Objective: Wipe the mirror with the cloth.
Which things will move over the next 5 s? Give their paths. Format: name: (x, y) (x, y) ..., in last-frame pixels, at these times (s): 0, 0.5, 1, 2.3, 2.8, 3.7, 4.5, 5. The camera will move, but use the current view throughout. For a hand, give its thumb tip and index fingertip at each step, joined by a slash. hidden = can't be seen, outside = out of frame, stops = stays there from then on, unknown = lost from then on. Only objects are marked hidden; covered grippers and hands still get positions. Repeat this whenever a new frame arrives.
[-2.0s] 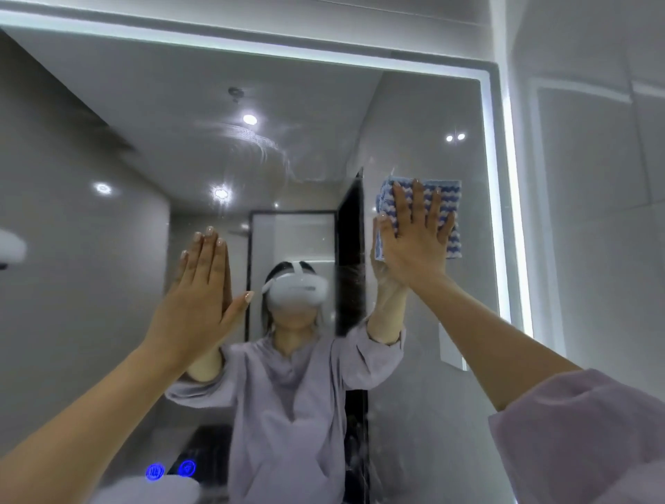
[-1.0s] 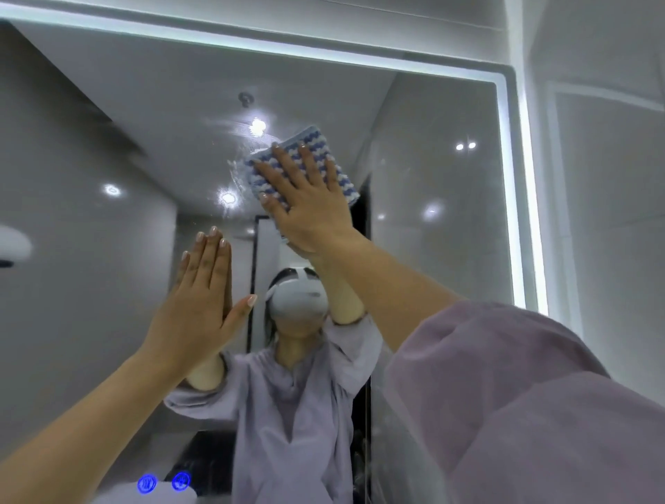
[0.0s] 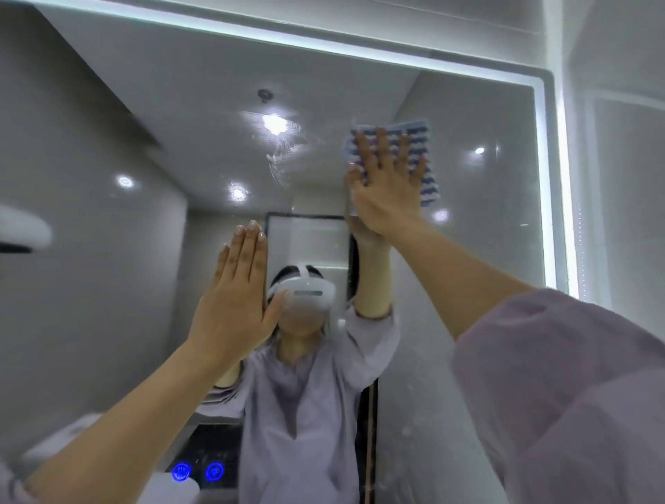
blue and white striped cloth: (392, 167) (289, 164) (375, 163) (385, 243) (388, 255) (524, 266) (342, 242) (354, 256)
right hand: (355, 163)/(365, 126) (253, 171)/(249, 136) (345, 169)/(345, 134) (349, 253)/(359, 215) (356, 269)/(359, 232) (498, 261)/(513, 230) (302, 257)/(313, 216) (318, 275)/(325, 234)

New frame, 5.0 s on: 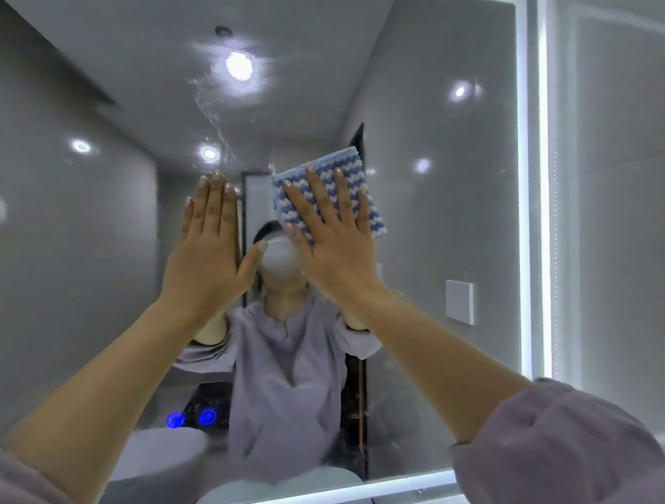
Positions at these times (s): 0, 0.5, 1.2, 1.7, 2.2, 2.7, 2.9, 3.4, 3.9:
blue and white striped cloth: (328, 203) (460, 222) (455, 240) (322, 268) (376, 269) (499, 273) (500, 273) (390, 290) (323, 317)
right hand: (292, 225)/(297, 182) (431, 228)/(440, 191) (419, 236)/(446, 203) (280, 287)/(296, 239) (341, 291)/(349, 251) (469, 277)/(483, 243) (470, 277)/(487, 243) (348, 303)/(375, 263) (284, 340)/(294, 296)

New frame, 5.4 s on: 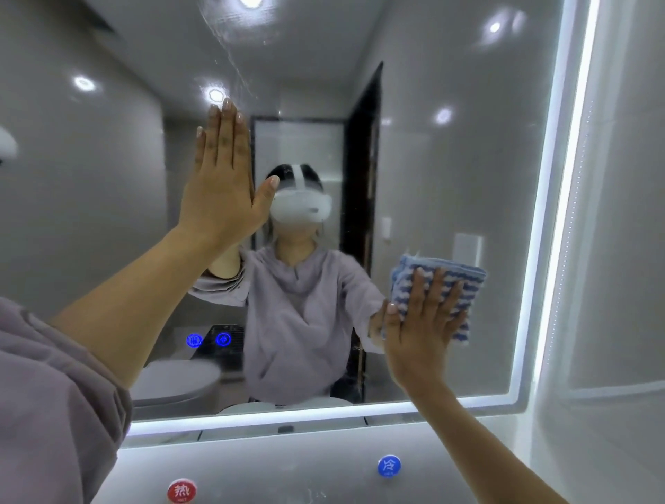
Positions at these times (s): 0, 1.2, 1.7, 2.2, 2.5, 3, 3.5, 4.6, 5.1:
blue and white striped cloth: (434, 300) (375, 334) (502, 343) (461, 351) (401, 356) (298, 368) (323, 372) (496, 372) (524, 250)
right hand: (394, 301)/(427, 273) (344, 350)/(355, 314) (474, 342)/(494, 315) (430, 345)/(460, 326) (361, 358)/(394, 327) (258, 384)/(275, 351) (299, 388)/(303, 351) (471, 373)/(482, 340) (521, 245)/(554, 217)

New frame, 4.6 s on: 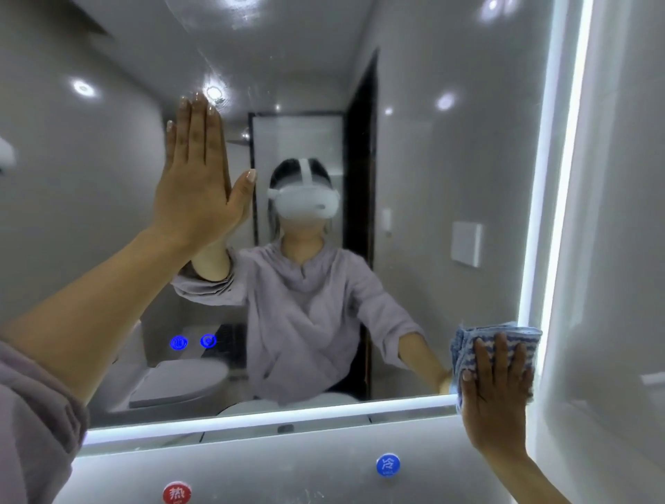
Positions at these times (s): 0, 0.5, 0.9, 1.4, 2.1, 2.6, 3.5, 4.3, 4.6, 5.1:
blue and white striped cloth: (496, 366) (521, 237) (532, 152) (371, 55) (210, 4) outside outside outside (402, 2) (399, 131)
right hand: (469, 368)/(480, 333) (518, 231)/(553, 200) (502, 143)/(525, 112) (331, 61)/(343, 5) (168, 31)/outside outside outside outside (367, 9)/outside (356, 160)/(375, 103)

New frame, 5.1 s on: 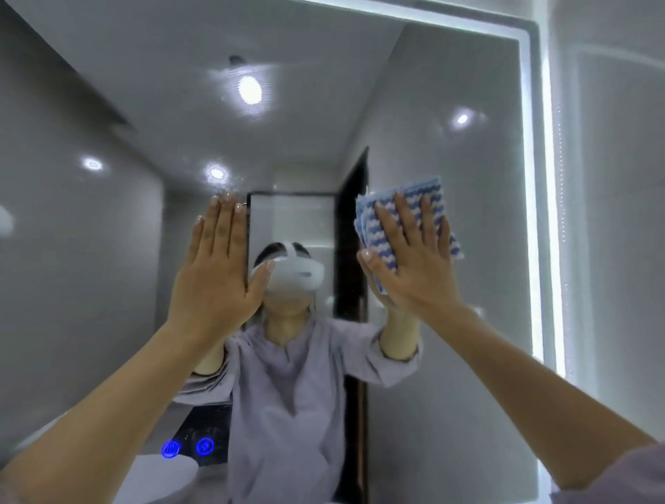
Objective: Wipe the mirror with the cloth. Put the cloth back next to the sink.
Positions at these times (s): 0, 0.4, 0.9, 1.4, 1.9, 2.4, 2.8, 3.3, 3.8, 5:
blue and white striped cloth: (407, 229) (404, 289) (406, 287) (424, 480) outside outside outside outside outside outside
left hand: (271, 259)/(235, 204) (271, 262)/(236, 206) (280, 261)/(265, 265) (328, 500)/(325, 473) outside outside outside outside outside outside
right hand: (368, 252)/(384, 204) (363, 311)/(386, 263) (394, 291)/(395, 260) (473, 435)/(410, 426) outside outside outside outside outside outside

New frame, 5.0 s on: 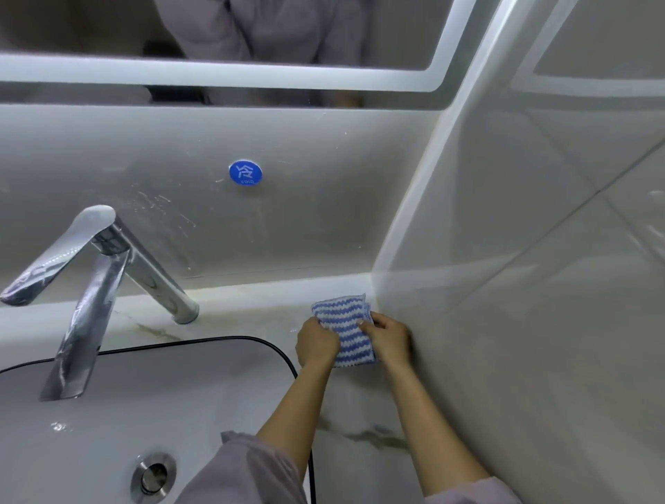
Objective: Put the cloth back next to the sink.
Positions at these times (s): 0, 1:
left hand: (325, 331)/(326, 328) (341, 363)/(315, 330)
right hand: (359, 323)/(361, 315) (353, 350)/(365, 320)

